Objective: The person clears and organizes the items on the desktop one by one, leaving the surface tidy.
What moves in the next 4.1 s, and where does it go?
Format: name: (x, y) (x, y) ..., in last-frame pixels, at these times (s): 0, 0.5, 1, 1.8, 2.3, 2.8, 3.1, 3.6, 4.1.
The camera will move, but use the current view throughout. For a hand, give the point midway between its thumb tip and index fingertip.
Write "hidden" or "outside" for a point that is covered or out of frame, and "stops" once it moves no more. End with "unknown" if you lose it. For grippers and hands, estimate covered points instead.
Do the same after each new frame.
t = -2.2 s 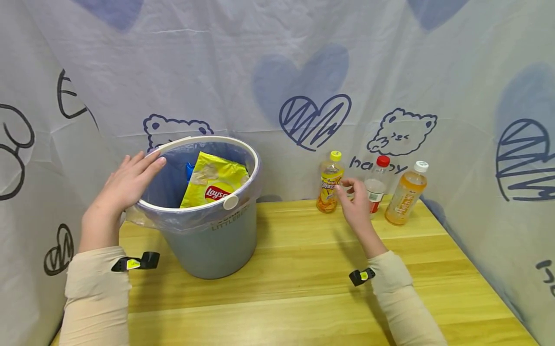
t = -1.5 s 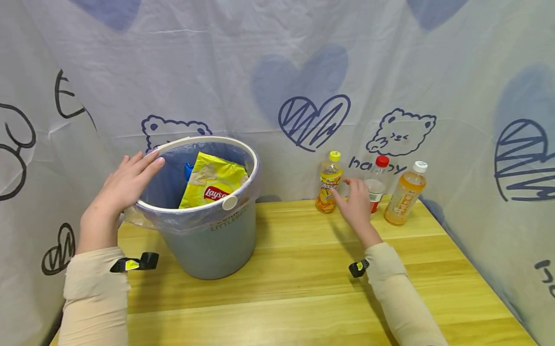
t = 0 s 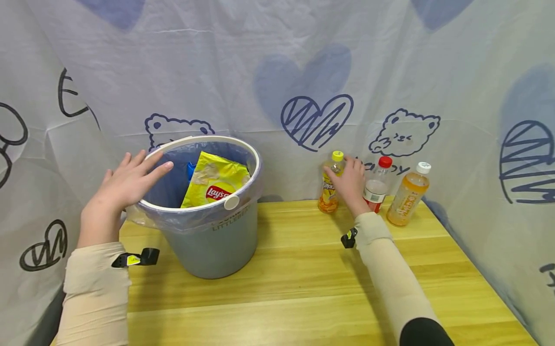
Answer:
yellow-capped iced tea bottle: (331, 184) (331, 184) (331, 187) (330, 194) (329, 195) (325, 193) (321, 191) (315, 188) (314, 183)
right hand: (330, 163) (329, 164) (329, 169) (326, 180) (326, 182) (322, 181) (319, 179) (318, 175) (319, 171)

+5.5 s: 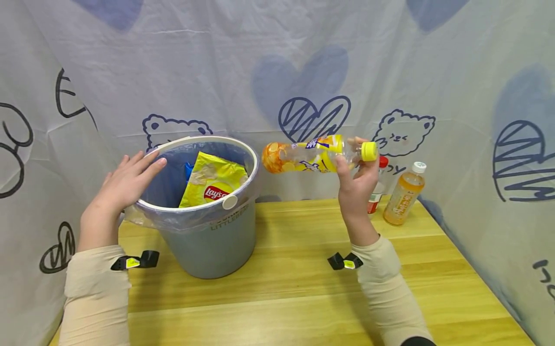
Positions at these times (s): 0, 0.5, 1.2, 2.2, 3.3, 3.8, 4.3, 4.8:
yellow-capped iced tea bottle: (317, 155) (307, 151) (276, 156) (246, 165) (223, 176) hidden hidden hidden
right hand: (341, 150) (336, 147) (309, 151) (281, 159) (266, 159) (271, 164) (277, 170) (291, 180)

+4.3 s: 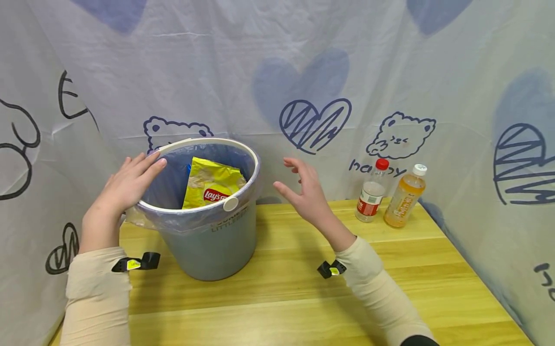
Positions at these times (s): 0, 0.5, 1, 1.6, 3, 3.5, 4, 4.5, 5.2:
right hand: (277, 171) (291, 181) (314, 190) (347, 188) (405, 168) (410, 167) (404, 176) (402, 179) (398, 190)

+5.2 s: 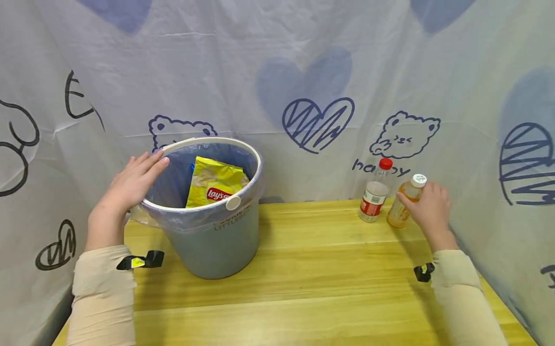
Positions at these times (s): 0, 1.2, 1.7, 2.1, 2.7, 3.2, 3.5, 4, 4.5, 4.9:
white-capped orange drink bottle: (406, 202) (406, 212) (401, 215) (398, 215) (389, 216) (372, 216) (362, 215) (348, 212) (334, 208) (328, 204)
right hand: (402, 190) (398, 207) (392, 210) (388, 211) (379, 212) (367, 212) (355, 210) (345, 205) (334, 201) (330, 197)

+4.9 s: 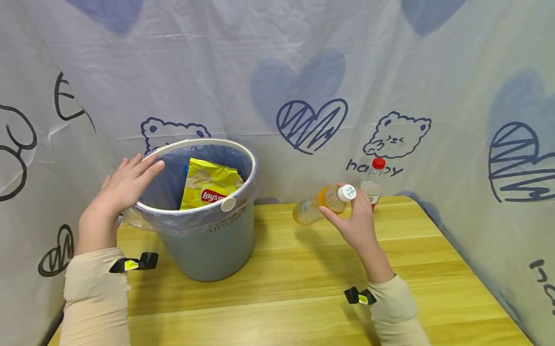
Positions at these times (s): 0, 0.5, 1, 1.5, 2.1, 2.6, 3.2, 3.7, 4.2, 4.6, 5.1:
white-capped orange drink bottle: (323, 205) (317, 196) (316, 188) (318, 178) (317, 169) (313, 161) (299, 157) (281, 160) (264, 163) (251, 164) (241, 166)
right hand: (324, 197) (322, 188) (323, 180) (327, 171) (329, 162) (328, 156) (320, 156) (304, 157) (286, 156) (273, 157) (261, 161)

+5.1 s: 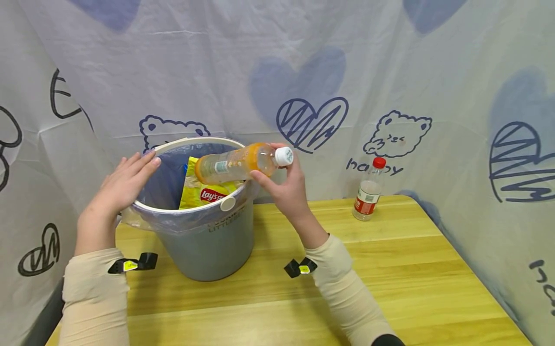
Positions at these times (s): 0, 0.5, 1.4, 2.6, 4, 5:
white-capped orange drink bottle: (241, 164) (204, 196) stops
right hand: (261, 159) (262, 161) (272, 181) (311, 197) (359, 193) (372, 174)

